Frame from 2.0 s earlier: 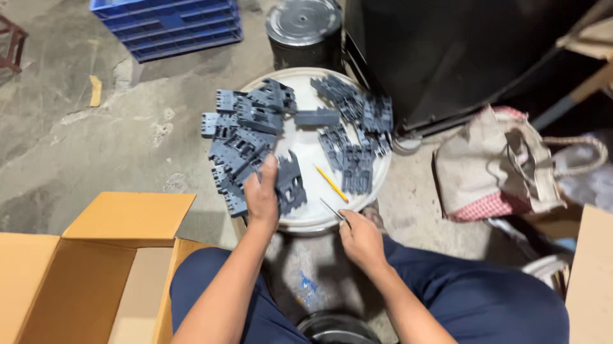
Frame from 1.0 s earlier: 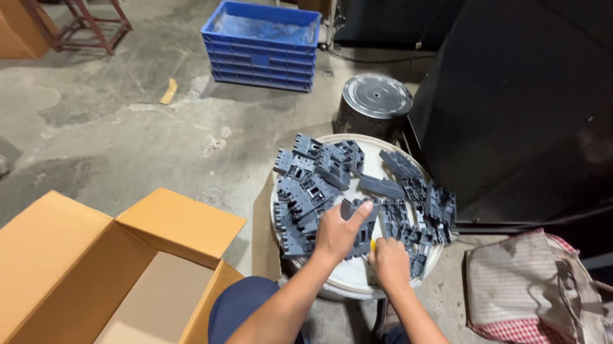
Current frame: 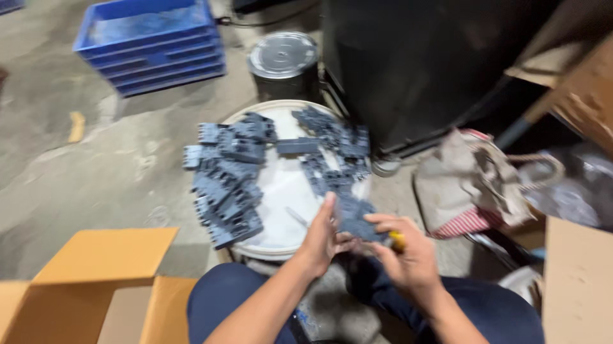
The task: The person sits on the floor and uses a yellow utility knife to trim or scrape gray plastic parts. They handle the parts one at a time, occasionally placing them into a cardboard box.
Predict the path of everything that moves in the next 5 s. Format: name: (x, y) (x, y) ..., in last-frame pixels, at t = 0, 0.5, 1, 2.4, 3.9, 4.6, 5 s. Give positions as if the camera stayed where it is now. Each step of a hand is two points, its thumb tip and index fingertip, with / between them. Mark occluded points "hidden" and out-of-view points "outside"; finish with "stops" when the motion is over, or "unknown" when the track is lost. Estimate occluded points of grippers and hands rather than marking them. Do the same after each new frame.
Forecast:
yellow utility knife: (397, 240) (357, 233) (339, 244) (357, 240) (338, 248) (333, 257) (363, 243)
gray plastic housing part: (358, 220) (319, 193) (330, 213) (335, 227) (336, 221) (337, 225) (321, 220)
left hand: (328, 198)/(354, 205) (300, 191)/(312, 161) (306, 210)/(331, 179) (284, 206)/(329, 189) (312, 222)/(334, 196) (304, 219)/(331, 196) (322, 206)/(318, 194)
right hand: (374, 243)/(379, 229) (364, 239)/(357, 228) (342, 251)/(346, 251) (341, 248)/(347, 225) (341, 259)/(354, 268) (341, 269)/(353, 272) (368, 254)/(378, 258)

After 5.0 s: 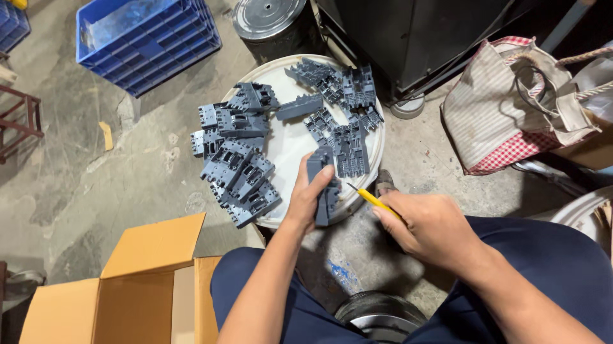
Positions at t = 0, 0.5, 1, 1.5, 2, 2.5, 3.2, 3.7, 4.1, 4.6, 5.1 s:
yellow utility knife: (375, 201) (388, 195) (379, 186) (373, 189) (362, 190) (364, 190) (332, 189) (326, 188) (320, 188) stops
flat metal file with wooden handle: hidden (323, 186) (323, 186) (323, 186) (323, 186) (323, 186) hidden hidden (331, 192) (349, 165) (354, 215)
gray plastic housing part: (323, 185) (297, 146) (287, 126) (276, 139) stops
gray plastic housing part: (300, 107) (300, 107) (300, 107) (301, 100) (290, 98) (248, 105) (313, 209) (316, 198) (278, 181) (291, 176) (308, 189)
gray plastic housing part: (260, 96) (260, 96) (260, 96) (274, 80) (286, 102) stops
left hand: (326, 168)/(324, 154) (309, 152)/(271, 131) (297, 136)/(282, 126) (298, 112)/(295, 94) (285, 107)/(277, 95) (241, 114)/(239, 114) (315, 201)/(306, 187) (315, 188)/(322, 176) (289, 169)/(289, 163) (303, 169)/(294, 160) (315, 180)/(312, 176)
right hand: (377, 213)/(391, 216) (384, 207)/(400, 207) (382, 203)/(395, 203) (384, 207)/(386, 200) (374, 204)/(381, 198) (368, 197)/(366, 190) (351, 197)/(349, 172) (342, 194)/(336, 187) (334, 199)/(335, 188) (351, 177)/(351, 182) (357, 218)/(352, 223)

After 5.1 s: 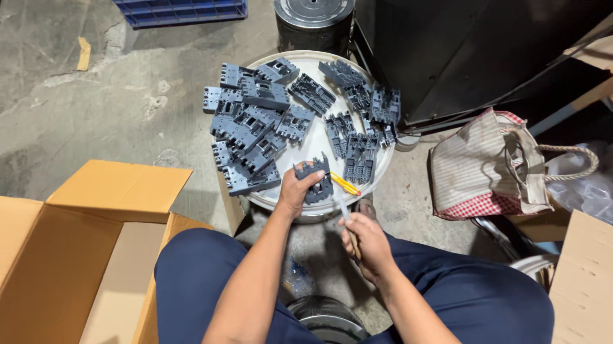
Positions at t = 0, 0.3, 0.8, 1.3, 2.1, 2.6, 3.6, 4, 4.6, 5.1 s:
flat metal file with wooden handle: (347, 218) (334, 220) (324, 211) (320, 201) (320, 201) (319, 199) (343, 212) (403, 196) (388, 180) (350, 198)
gray plastic housing part: (315, 180) (316, 180) (319, 184) (319, 183) (319, 180) (319, 182) (318, 184) (375, 200) (368, 210) (312, 184)
left hand: (320, 174)/(318, 170) (322, 172)/(321, 171) (318, 166)/(324, 175) (316, 163)/(321, 175) (316, 162)/(313, 181) (317, 162)/(319, 176) (316, 165)/(320, 177) (353, 186)/(367, 175) (369, 222)/(366, 195) (311, 173)/(315, 167)
right hand: (349, 221)/(342, 225) (337, 224)/(333, 233) (331, 219)/(327, 231) (324, 208)/(321, 220) (321, 204)/(319, 216) (322, 204)/(320, 216) (346, 222)/(342, 230) (405, 196)/(398, 197) (393, 195)/(385, 195) (353, 210)/(348, 218)

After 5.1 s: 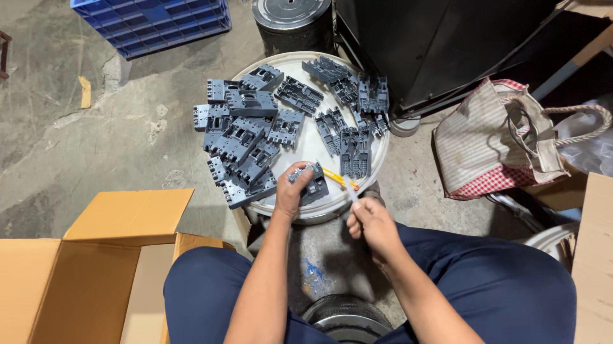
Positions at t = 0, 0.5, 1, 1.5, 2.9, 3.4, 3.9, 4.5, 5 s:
flat metal file with wooden handle: (351, 192) (323, 205) (318, 198) (319, 198) (316, 192) (329, 210) (316, 195) (323, 202) (320, 198)
right hand: (356, 204)/(352, 213) (332, 215)/(330, 227) (323, 204)/(321, 214) (321, 201)/(319, 212) (319, 201)/(318, 213) (335, 219)/(332, 230) (320, 201)/(320, 213) (323, 203)/(322, 215) (326, 206)/(326, 218)

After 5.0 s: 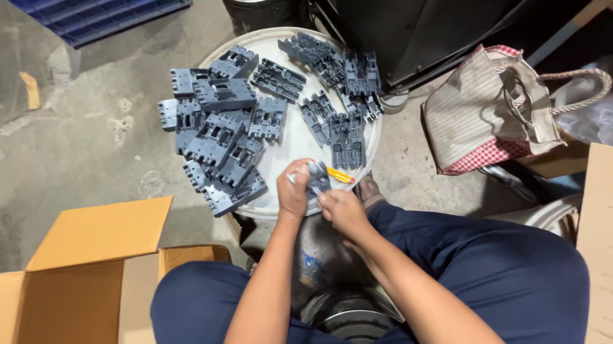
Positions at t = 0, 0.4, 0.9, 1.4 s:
flat metal file with wooden handle: (317, 192) (335, 209) (335, 200) (312, 184)
gray plastic housing part: (315, 178) (316, 181) (305, 176) (252, 175)
left hand: (304, 166)/(311, 163) (304, 170)/(313, 166) (281, 158)/(296, 159) (207, 156)/(235, 154)
right hand: (324, 200)/(325, 213) (342, 219)/(341, 231) (341, 213)/(340, 223) (322, 197)/(320, 187)

